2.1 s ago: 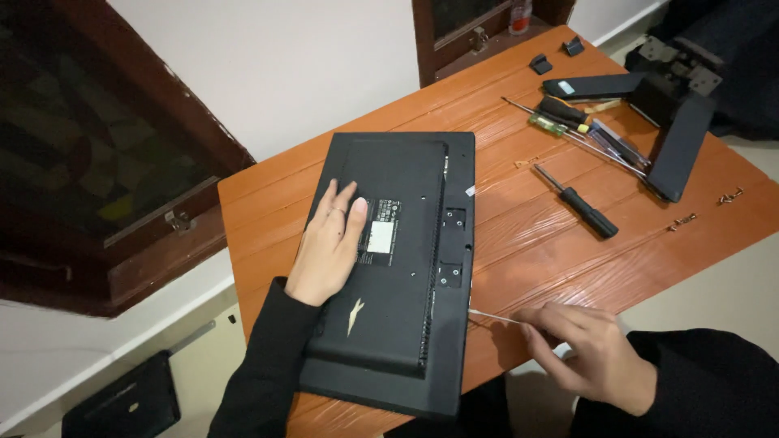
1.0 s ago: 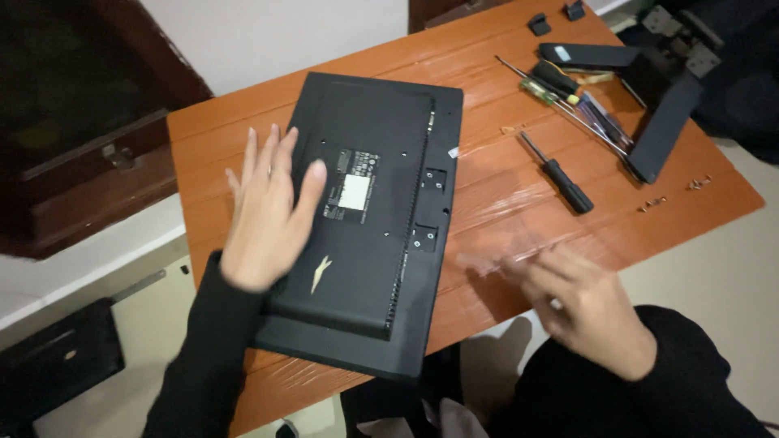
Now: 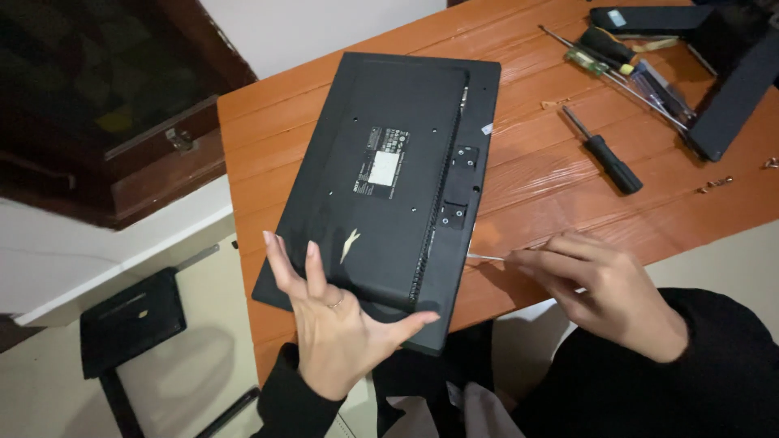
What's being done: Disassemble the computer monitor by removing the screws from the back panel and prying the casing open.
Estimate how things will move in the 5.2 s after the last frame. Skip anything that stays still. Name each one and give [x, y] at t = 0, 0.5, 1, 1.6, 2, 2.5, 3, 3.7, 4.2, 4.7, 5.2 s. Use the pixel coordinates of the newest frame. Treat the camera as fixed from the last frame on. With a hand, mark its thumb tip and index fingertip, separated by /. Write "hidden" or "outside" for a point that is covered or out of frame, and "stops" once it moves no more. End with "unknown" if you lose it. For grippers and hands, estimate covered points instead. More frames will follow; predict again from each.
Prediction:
black computer monitor: [386, 190] [382, 191] [381, 189] [373, 189] [371, 191] [368, 192] [368, 199] [368, 196] stops
small screwdriver with clear purple handle: [506, 260] [496, 264] [487, 301] [474, 348] [471, 350] [459, 366] [465, 352] [465, 338] [474, 344] [476, 355] [467, 349]
left hand: [440, 314]/[349, 297] [419, 289]/[336, 312] [419, 285]/[330, 322] [415, 283]/[290, 287] [415, 285]/[270, 273] [414, 279]/[262, 290] [419, 282]/[265, 297] [419, 284]/[271, 280] [423, 348]/[310, 272] [421, 347]/[306, 272] [420, 345]/[299, 267]
right hand: [532, 276]/[508, 259] [524, 276]/[501, 260] [513, 283]/[476, 274] [500, 366]/[473, 341] [495, 365]/[469, 338] [489, 387]/[459, 362] [513, 380]/[462, 349] [507, 353]/[465, 337] [528, 353]/[481, 339] [524, 380]/[477, 346] [507, 383]/[466, 337]

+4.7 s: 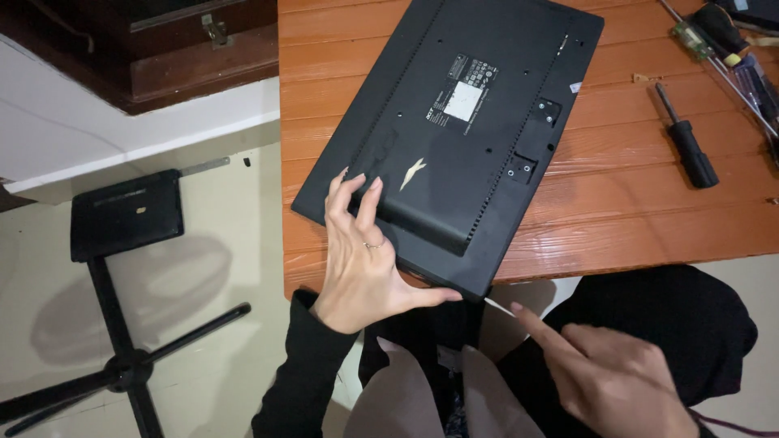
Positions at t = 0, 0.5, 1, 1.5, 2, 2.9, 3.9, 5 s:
small screwdriver with clear purple handle: [515, 315] [503, 308] [499, 303] [499, 303] [498, 303] [508, 311] [517, 319] [503, 311]
left hand: [465, 295]/[376, 188] [463, 293]/[372, 181] [467, 293]/[375, 185] [467, 290]/[376, 186] [465, 299]/[391, 215] [462, 291]/[385, 197] [462, 299]/[383, 200] [463, 290]/[388, 271]
right hand: [558, 348]/[521, 306] [535, 347]/[507, 296] [541, 351]/[503, 298] [507, 339]/[495, 290] [510, 323]/[503, 307] [550, 359]/[513, 292] [545, 354]/[512, 301] [529, 353]/[515, 305]

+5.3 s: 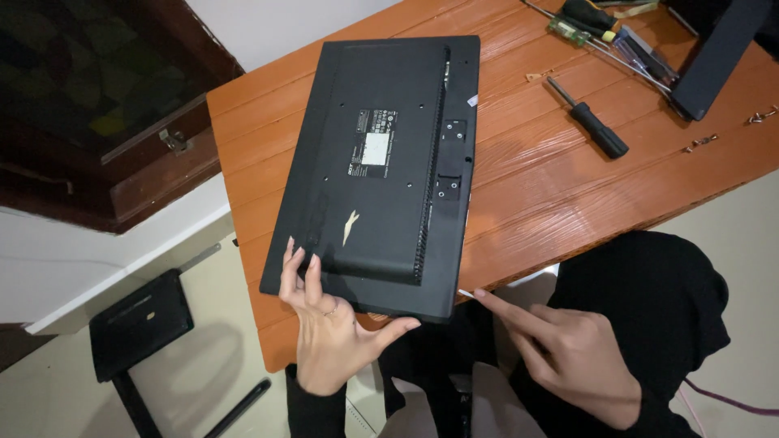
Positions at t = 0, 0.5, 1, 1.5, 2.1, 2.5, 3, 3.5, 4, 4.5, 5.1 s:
small screwdriver with clear purple handle: [477, 298] [477, 293] [472, 286] [487, 287] [495, 304] [462, 288] hidden hidden hidden [483, 319] [483, 227]
left hand: [418, 319]/[344, 300] [417, 321]/[314, 261] [431, 330]/[337, 310] [428, 333]/[334, 328] [426, 335]/[333, 323] [425, 330]/[324, 303] [424, 328]/[309, 276] [425, 326]/[324, 314] [421, 338]/[314, 282] [425, 279]/[326, 263] [409, 274]/[314, 210]
right hand: [516, 322]/[484, 286] [517, 319]/[484, 284] [548, 293]/[477, 275] [522, 297]/[472, 282] [499, 310]/[469, 286] [521, 309]/[463, 282] [518, 305]/[491, 299] [487, 286]/[483, 296] [509, 304]/[473, 288] [501, 335]/[457, 294] [503, 274]/[485, 234]

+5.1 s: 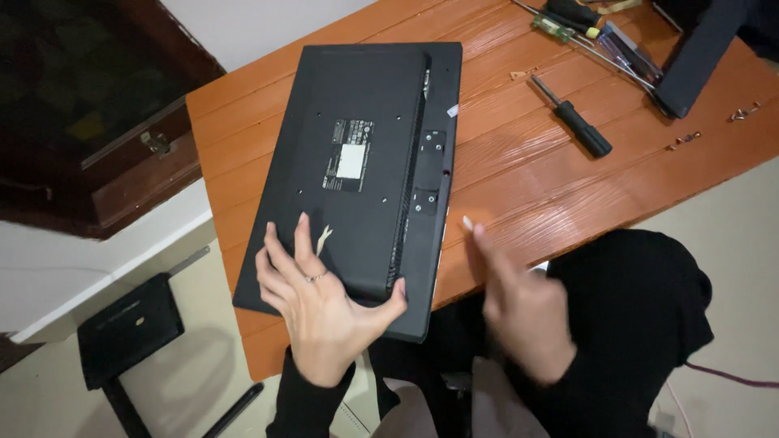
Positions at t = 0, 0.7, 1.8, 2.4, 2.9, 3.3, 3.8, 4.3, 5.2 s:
black computer monitor: [353, 183] [357, 186] [354, 197] [356, 216] [350, 221] [354, 216] [356, 222] stops
small screwdriver with clear purple handle: [475, 231] [457, 286] [451, 271] [452, 278] [452, 283] [453, 287] [455, 299] [489, 293] [455, 306]
left hand: [400, 281]/[300, 218] [404, 282]/[301, 220] [402, 289]/[294, 237] [404, 314]/[300, 282] [394, 317]/[285, 270] [395, 319]/[307, 294] [395, 329]/[292, 263] [399, 331]/[312, 314] [399, 324]/[296, 267]
right hand: [495, 278]/[476, 239] [486, 314]/[461, 279] [471, 293]/[451, 271] [474, 304]/[466, 299] [496, 300]/[443, 261] [469, 300]/[469, 292] [488, 313]/[448, 287] [489, 307]/[479, 292] [509, 293]/[507, 335]

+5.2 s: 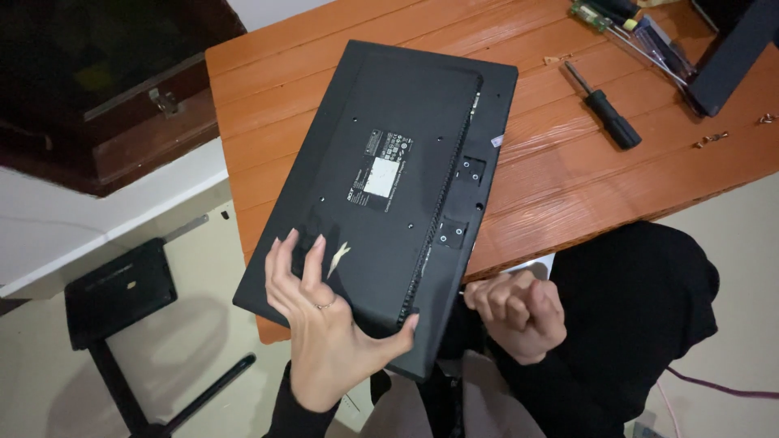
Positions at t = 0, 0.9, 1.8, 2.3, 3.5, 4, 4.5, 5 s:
black computer monitor: [380, 200] [374, 203] [387, 225] [360, 230] [378, 221] [384, 222] stops
small screwdriver with clear purple handle: [475, 294] [475, 300] [503, 303] [473, 316] [476, 332] [470, 336] [472, 336] [482, 325]
left hand: [417, 308]/[320, 240] [409, 310]/[307, 252] [425, 331]/[330, 245] [409, 334]/[303, 257] [410, 329]/[297, 262] [410, 337]/[298, 273] [413, 336]/[310, 277] [412, 333]/[308, 271]
right hand: [535, 285]/[525, 328] [544, 294]/[527, 333] [549, 296]/[564, 305] [523, 305]/[534, 336] [523, 357]/[534, 386] [471, 345]/[476, 352] [488, 413]/[495, 399] [504, 397]/[532, 393]

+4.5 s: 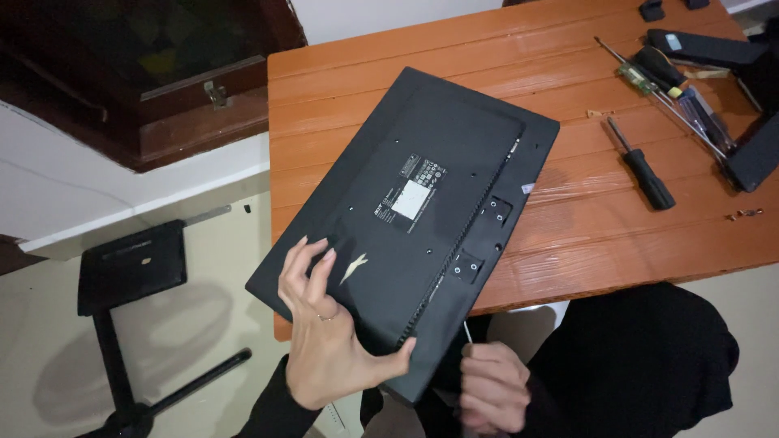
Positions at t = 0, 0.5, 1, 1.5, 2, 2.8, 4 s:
black computer monitor: [407, 220] [407, 220] [415, 222] [413, 224] [408, 221] [463, 239] [400, 224]
small screwdriver with clear purple handle: [471, 344] [482, 334] [489, 336] [493, 338] [600, 330] [579, 351] [487, 350]
left hand: [416, 333]/[333, 257] [414, 331]/[332, 252] [414, 331]/[315, 251] [411, 334]/[323, 251] [433, 331]/[340, 256] [428, 334]/[411, 314] [365, 257]/[328, 248]
right hand: [478, 416]/[485, 410] [495, 403]/[521, 408] [537, 389]/[524, 402] [553, 380]/[542, 392] [679, 328]/[696, 339] [550, 353]/[565, 338] [486, 383]/[472, 327]

